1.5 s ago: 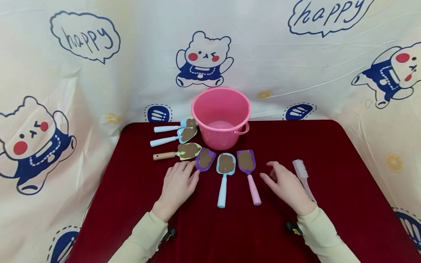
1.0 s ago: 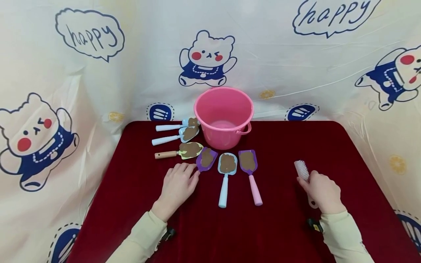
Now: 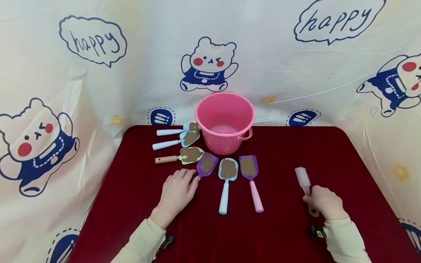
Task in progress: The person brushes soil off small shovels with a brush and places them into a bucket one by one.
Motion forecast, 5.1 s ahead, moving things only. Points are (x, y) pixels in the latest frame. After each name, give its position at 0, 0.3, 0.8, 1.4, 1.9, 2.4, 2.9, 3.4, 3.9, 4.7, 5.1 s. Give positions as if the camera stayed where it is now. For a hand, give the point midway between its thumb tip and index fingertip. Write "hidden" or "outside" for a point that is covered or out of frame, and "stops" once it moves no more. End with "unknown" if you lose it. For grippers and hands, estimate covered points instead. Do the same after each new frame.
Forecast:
pale pink scrubbing brush: (306, 186) (305, 186) (302, 181) (292, 169) (296, 167) (296, 168) (296, 171) (296, 174) (296, 175) (289, 179) (285, 174)
square purple shovel with pink handle: (251, 180) (251, 180) (251, 180) (251, 180) (251, 180) (251, 180) (251, 180) (251, 180) (250, 180) (243, 181) (237, 180)
left hand: (190, 176) (189, 175) (188, 174) (188, 175) (191, 178) (203, 185) (240, 192) (256, 193) (252, 199) (231, 193) (227, 193)
right hand: (303, 200) (302, 201) (299, 195) (293, 179) (295, 180) (295, 181) (295, 182) (295, 186) (296, 187) (289, 191) (284, 186)

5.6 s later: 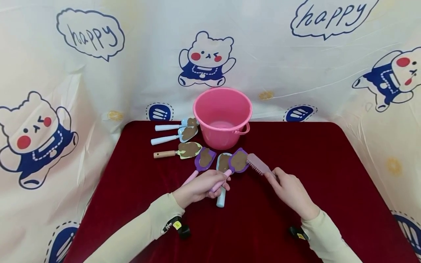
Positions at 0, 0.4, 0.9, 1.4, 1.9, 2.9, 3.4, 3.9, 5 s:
pale pink scrubbing brush: (264, 169) (253, 172) (257, 167) (258, 167) (256, 168) (249, 174) (258, 167) (257, 168) (253, 171)
brown clump of soil: (239, 161) (246, 155) (244, 159) (243, 159) (250, 156) (247, 159) (244, 164) (246, 162) (251, 157)
right hand: (263, 178) (254, 182) (257, 178) (258, 178) (256, 179) (252, 183) (256, 178) (257, 178) (253, 180)

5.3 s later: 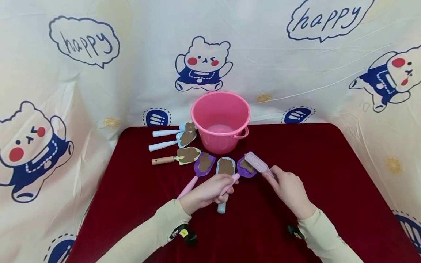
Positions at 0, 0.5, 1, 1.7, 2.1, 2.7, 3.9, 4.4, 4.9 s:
pale pink scrubbing brush: (262, 167) (258, 171) (256, 172) (254, 173) (255, 172) (258, 171) stops
brown clump of soil: (247, 167) (249, 158) (251, 159) (251, 161) (251, 160) hidden hidden hidden (252, 158)

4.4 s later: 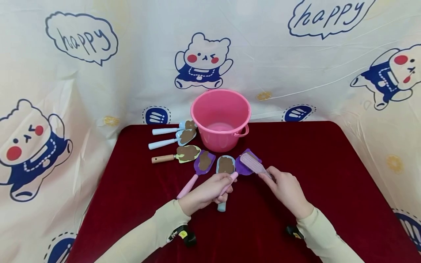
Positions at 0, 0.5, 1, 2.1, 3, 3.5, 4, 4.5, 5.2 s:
pale pink scrubbing brush: (257, 167) (259, 170) (255, 171) (262, 168) (254, 175) (264, 168) (262, 169) (275, 164) (263, 177)
brown clump of soil: hidden (253, 156) (252, 157) hidden (253, 159) (256, 159) (258, 159) (273, 148) (273, 148)
right hand: (257, 178) (259, 180) (256, 181) (261, 180) (256, 183) (263, 177) (262, 179) (273, 173) (262, 184)

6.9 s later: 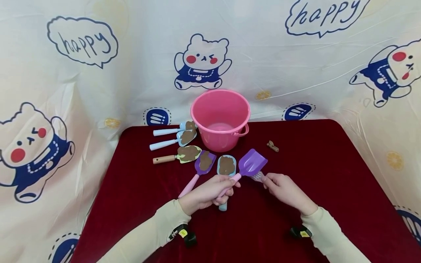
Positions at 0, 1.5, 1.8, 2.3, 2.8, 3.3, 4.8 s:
pale pink scrubbing brush: (261, 178) (265, 170) (257, 179) (270, 168) (258, 178) (257, 178) (271, 164)
square purple shovel with pink handle: (242, 173) (243, 172) (243, 172) (243, 172) (242, 172) (244, 172) (236, 158)
left hand: (232, 186) (232, 185) (232, 184) (233, 184) (232, 183) (234, 184) (223, 171)
right hand: (258, 184) (261, 177) (256, 184) (264, 175) (256, 183) (255, 184) (269, 172)

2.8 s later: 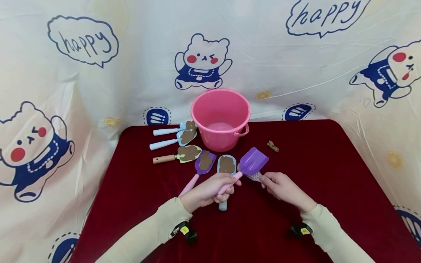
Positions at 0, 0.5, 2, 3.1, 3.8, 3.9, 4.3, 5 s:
pale pink scrubbing brush: (258, 178) (257, 178) (271, 164) (269, 172) (267, 173) stops
square purple shovel with pink handle: (243, 172) (244, 172) (236, 158) (207, 121) (202, 117) (203, 118) (230, 121) (230, 121)
left hand: (232, 183) (234, 184) (223, 171) (198, 115) (200, 115) (200, 116) (201, 127) (215, 174)
right hand: (256, 183) (256, 184) (269, 172) (268, 183) (265, 183) stops

